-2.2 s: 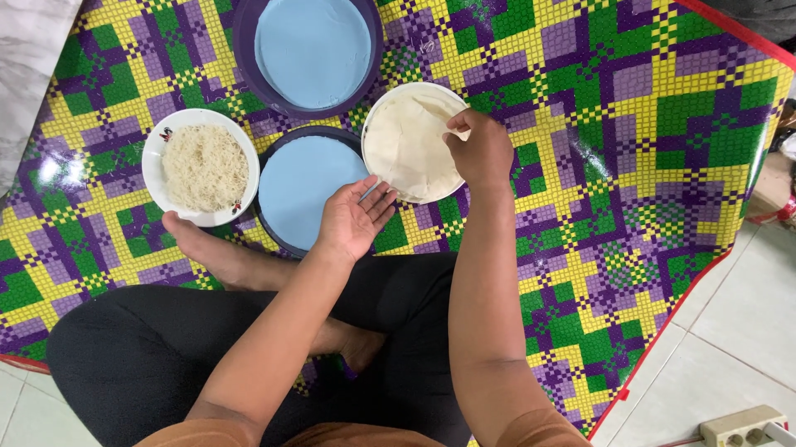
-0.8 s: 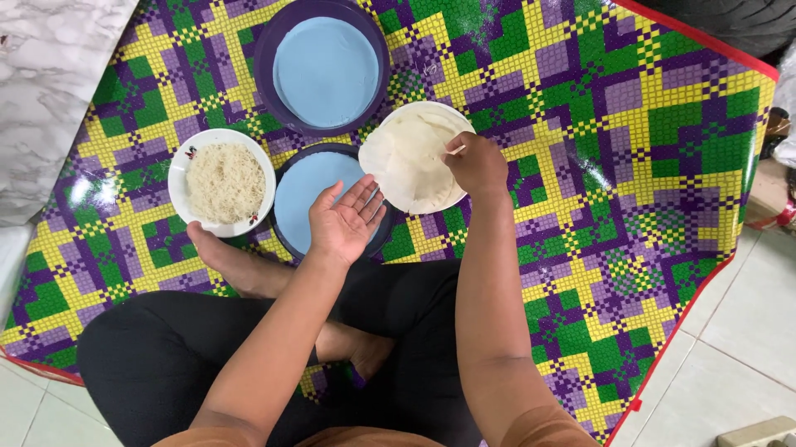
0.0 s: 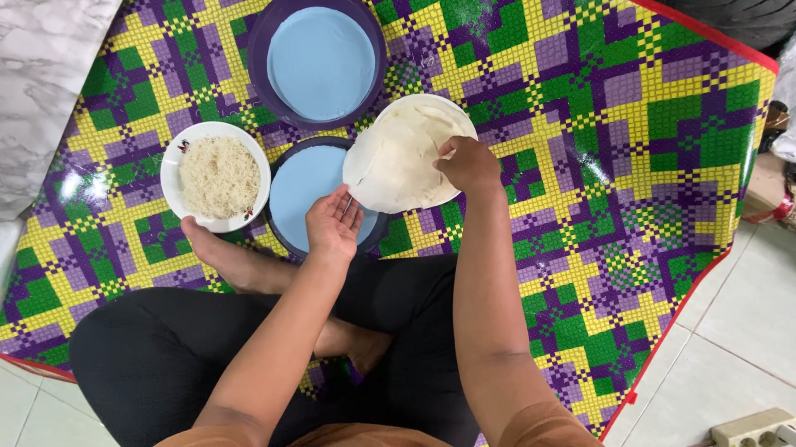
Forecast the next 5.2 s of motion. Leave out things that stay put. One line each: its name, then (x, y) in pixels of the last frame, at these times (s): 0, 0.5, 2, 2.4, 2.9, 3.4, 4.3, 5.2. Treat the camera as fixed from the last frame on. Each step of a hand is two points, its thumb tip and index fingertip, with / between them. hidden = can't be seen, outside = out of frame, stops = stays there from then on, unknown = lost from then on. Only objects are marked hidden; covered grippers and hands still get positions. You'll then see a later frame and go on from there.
thin round white wrapper sheet: (393, 164) (392, 166) (388, 176) (389, 175) (390, 174) (386, 178) (318, 203) (310, 197)
left hand: (334, 194)/(344, 186) (345, 197)/(349, 190) (354, 203)/(348, 197) (357, 205)/(351, 199) (357, 205)/(353, 200) (350, 202)/(348, 193) (277, 213)/(283, 204) (292, 218)/(274, 202)
right hand: (439, 163)/(440, 155) (434, 167)/(437, 160) (429, 173)/(432, 166) (426, 172)/(429, 170) (424, 171)/(429, 159) (421, 167)/(423, 162) (350, 193)/(355, 189) (347, 196)/(347, 153)

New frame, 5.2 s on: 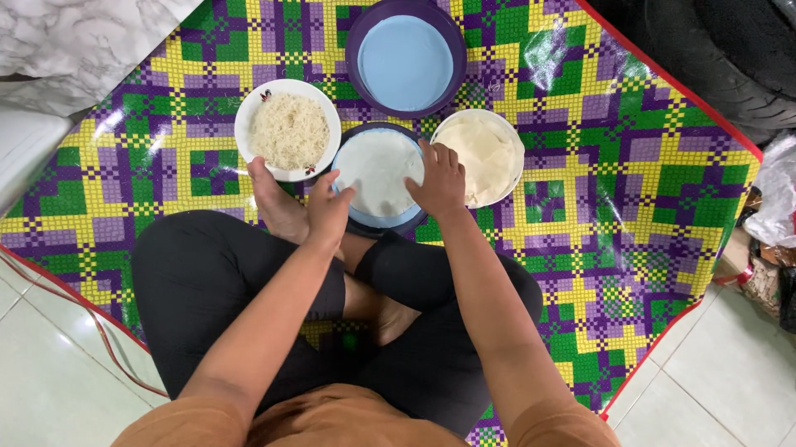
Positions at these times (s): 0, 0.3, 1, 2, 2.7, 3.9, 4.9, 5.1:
left hand: (352, 188)/(336, 170) (370, 200)/(360, 156) (371, 199)/(356, 166) (373, 203)/(366, 170) (381, 207)/(365, 169) (373, 181)/(378, 145) (380, 189)/(383, 152) (379, 189)/(382, 152)
right hand: (408, 182)/(422, 143) (386, 208)/(399, 149) (386, 213)/(401, 164) (391, 206)/(400, 164) (389, 210)/(401, 172) (373, 183)/(378, 147) (380, 183)/(386, 149) (378, 182)/(386, 149)

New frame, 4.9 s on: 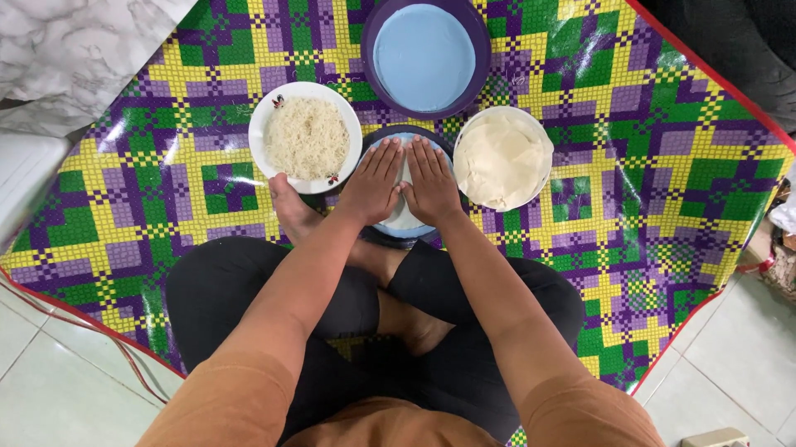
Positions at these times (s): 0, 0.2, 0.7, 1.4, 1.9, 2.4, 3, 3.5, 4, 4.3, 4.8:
left hand: (400, 186)/(403, 148) (400, 186)/(402, 148) (400, 187)/(397, 149) (390, 195)/(380, 159) (382, 209)/(372, 174) (387, 209)/(372, 172) (394, 215)/(388, 178) (396, 213)/(396, 179) (390, 205)/(379, 168) (390, 199)/(377, 163) (392, 187)/(379, 152)
right hand: (401, 180)/(407, 145) (400, 180)/(407, 145) (402, 183)/(411, 147) (412, 201)/(424, 163) (409, 212)/(430, 175) (406, 210)/(426, 174) (403, 212)/(406, 177) (396, 218)/(401, 179) (404, 205)/(422, 169) (405, 198)/(426, 163) (406, 186)/(424, 150)

